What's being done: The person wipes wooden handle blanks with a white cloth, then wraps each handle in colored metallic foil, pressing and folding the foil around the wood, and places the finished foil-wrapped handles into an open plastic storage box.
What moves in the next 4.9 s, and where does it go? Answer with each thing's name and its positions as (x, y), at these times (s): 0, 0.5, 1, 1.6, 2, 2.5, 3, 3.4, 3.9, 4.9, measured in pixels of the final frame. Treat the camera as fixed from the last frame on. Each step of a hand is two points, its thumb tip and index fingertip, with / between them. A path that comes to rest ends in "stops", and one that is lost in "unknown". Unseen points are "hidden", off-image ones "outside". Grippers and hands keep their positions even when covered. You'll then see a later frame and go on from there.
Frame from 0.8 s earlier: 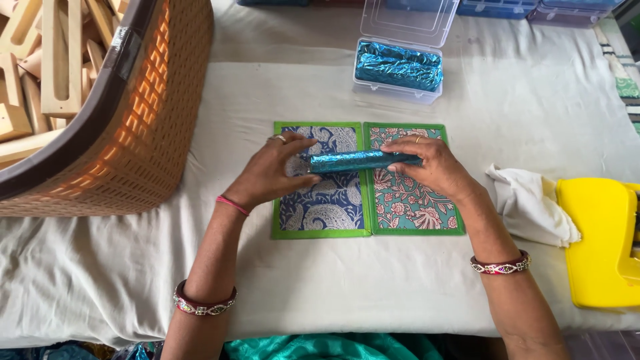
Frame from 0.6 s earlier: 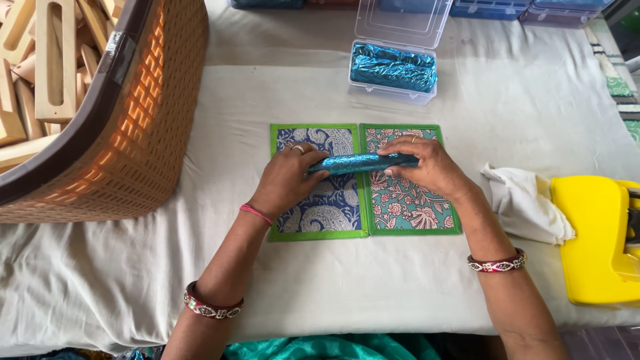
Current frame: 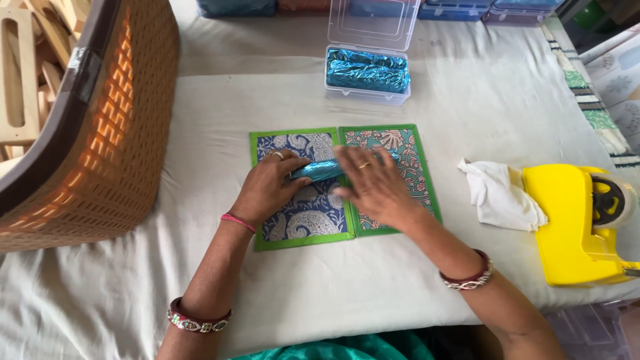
blue foil-wrapped wooden handle: (340, 166) (333, 168) (329, 163) (377, 80) (371, 86) (359, 79) (371, 82) (378, 82) stops
left hand: (309, 182)/(308, 161) (308, 181)/(307, 161) (297, 159)/(286, 132) (283, 161)/(280, 139) (284, 162)/(281, 143) (294, 154)/(291, 137) (360, 95)/(360, 70) (351, 92)/(363, 71) (348, 90)/(356, 63) (351, 90)/(356, 76)
right hand: (335, 193)/(338, 148) (349, 179)/(338, 152) (349, 174)/(338, 150) (387, 91)/(383, 70) (379, 94)/(372, 77) (371, 94)/(365, 73) (379, 95)/(370, 74) (415, 89)/(414, 68) (412, 90)/(415, 81) (412, 95)/(416, 91)

